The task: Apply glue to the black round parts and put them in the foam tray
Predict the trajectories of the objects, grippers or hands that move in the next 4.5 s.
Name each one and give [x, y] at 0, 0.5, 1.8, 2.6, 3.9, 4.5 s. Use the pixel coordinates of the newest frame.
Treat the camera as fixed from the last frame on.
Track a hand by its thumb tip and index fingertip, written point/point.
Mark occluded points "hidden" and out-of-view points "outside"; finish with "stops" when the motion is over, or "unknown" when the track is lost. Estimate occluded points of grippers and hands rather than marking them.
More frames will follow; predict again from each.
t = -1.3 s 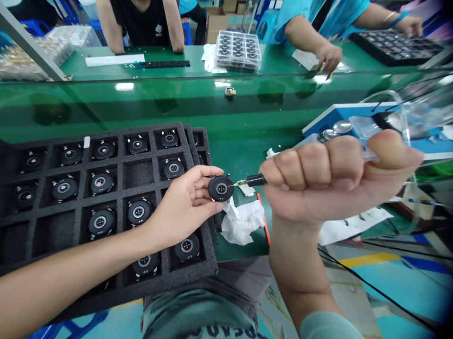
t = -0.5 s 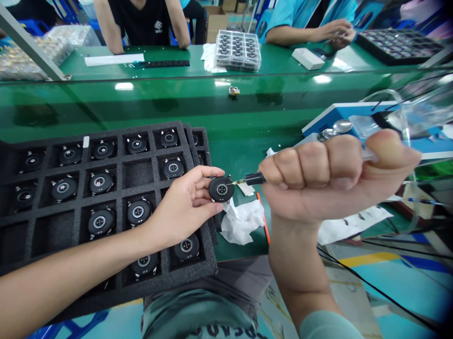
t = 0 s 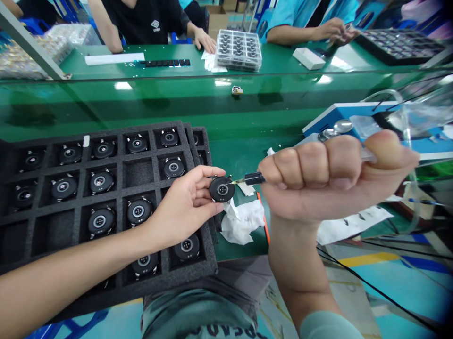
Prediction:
glue syringe: [256, 178] [255, 178] [250, 182] [256, 181] [254, 178] [296, 162]
right hand: [405, 124]/[340, 187] [395, 123]/[338, 186] [371, 130]/[333, 186] [412, 137]/[342, 186] [423, 131]/[333, 184] unknown

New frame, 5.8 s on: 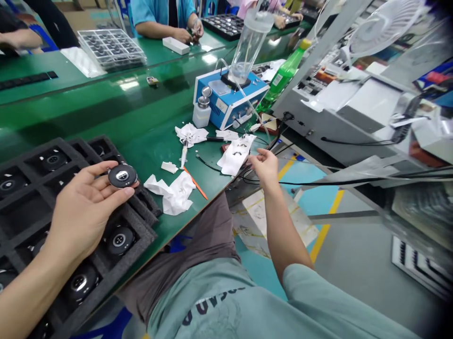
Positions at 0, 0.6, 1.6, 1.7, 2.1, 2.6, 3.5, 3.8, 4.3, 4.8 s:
black round watch case: [122, 176] [142, 157] [185, 169] [184, 169] [185, 169] [185, 169] stops
thin black tube with clear tip: [206, 163] [220, 175] [207, 161] [206, 163] [206, 162] [206, 162] [206, 162] [206, 162] [204, 163] [200, 163]
left hand: [142, 186]/[121, 165] [164, 171]/[141, 148] [195, 179]/[185, 159] [195, 179]/[185, 159] [195, 180]/[185, 160] [195, 180]/[186, 160] [195, 180]/[185, 160] [195, 180]/[185, 160] [194, 181]/[185, 159] [193, 184]/[185, 160]
right hand: [252, 156]/[257, 149] [259, 152]/[259, 152] [216, 159]/[209, 158] [215, 159]/[209, 158] [216, 157]/[210, 159] [215, 157]/[211, 159] [215, 158]/[211, 159] [214, 158]/[210, 159] [213, 159]/[208, 161] [212, 162]/[208, 163]

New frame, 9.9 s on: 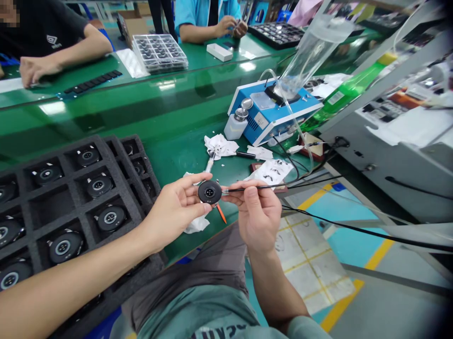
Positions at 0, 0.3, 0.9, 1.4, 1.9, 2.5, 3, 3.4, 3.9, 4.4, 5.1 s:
right hand: [249, 187]/[241, 187] [250, 187]/[242, 187] [249, 188]/[242, 189] [248, 190]/[242, 190] [247, 191]/[241, 191] [245, 190]/[240, 191] [244, 189]/[239, 189] [243, 190]/[239, 190] [241, 194]/[242, 190] [244, 191]/[242, 189] [244, 191]/[241, 189]

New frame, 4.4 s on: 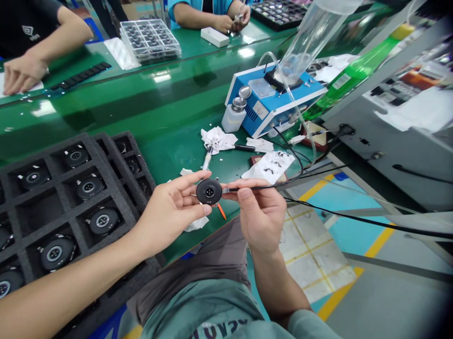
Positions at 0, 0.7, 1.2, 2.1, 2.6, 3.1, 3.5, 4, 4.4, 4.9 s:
black round watch case: [209, 192] [210, 192] [201, 184] [208, 187] [207, 189] stops
thin black tube with clear tip: [238, 189] [238, 189] [241, 179] [242, 185] [238, 188] [237, 189] stops
left hand: [220, 209]/[215, 173] [220, 210]/[214, 174] [216, 194]/[204, 167] [224, 202]/[210, 170] [220, 206]/[210, 172] [219, 208]/[210, 172] [219, 208]/[211, 172] [218, 208]/[212, 172] stops
right hand: [242, 189]/[239, 186] [241, 188]/[238, 186] [245, 178]/[234, 180] [237, 186]/[233, 185] [239, 188]/[237, 186] [239, 190]/[236, 186] [239, 190]/[237, 185] [239, 189]/[237, 186] [237, 192]/[235, 189] [236, 191]/[234, 189]

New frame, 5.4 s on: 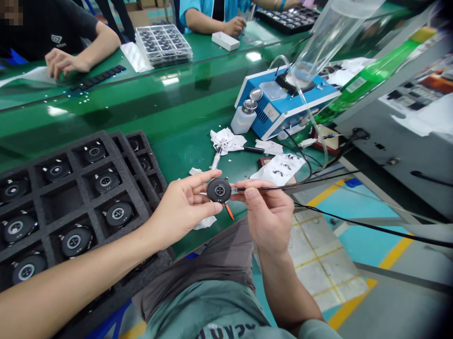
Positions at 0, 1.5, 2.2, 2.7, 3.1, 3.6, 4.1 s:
black round watch case: [219, 190] [218, 189] [197, 167] [196, 166] [201, 172] [212, 182] [213, 184]
glue syringe: [216, 159] [216, 159] [216, 159] [226, 145] [236, 132] [252, 162] [238, 170]
thin black tube with clear tip: [246, 189] [248, 188] [235, 180] stops
left hand: [230, 209]/[225, 172] [231, 205]/[223, 171] [212, 181]/[195, 154] [213, 178]/[193, 154] [217, 186]/[201, 159] [224, 197]/[214, 166] [225, 199]/[217, 168]
right hand: [247, 189]/[247, 188] [247, 188]/[244, 186] [239, 220]/[237, 222] [214, 169]/[208, 174] [239, 132]/[236, 131] unknown

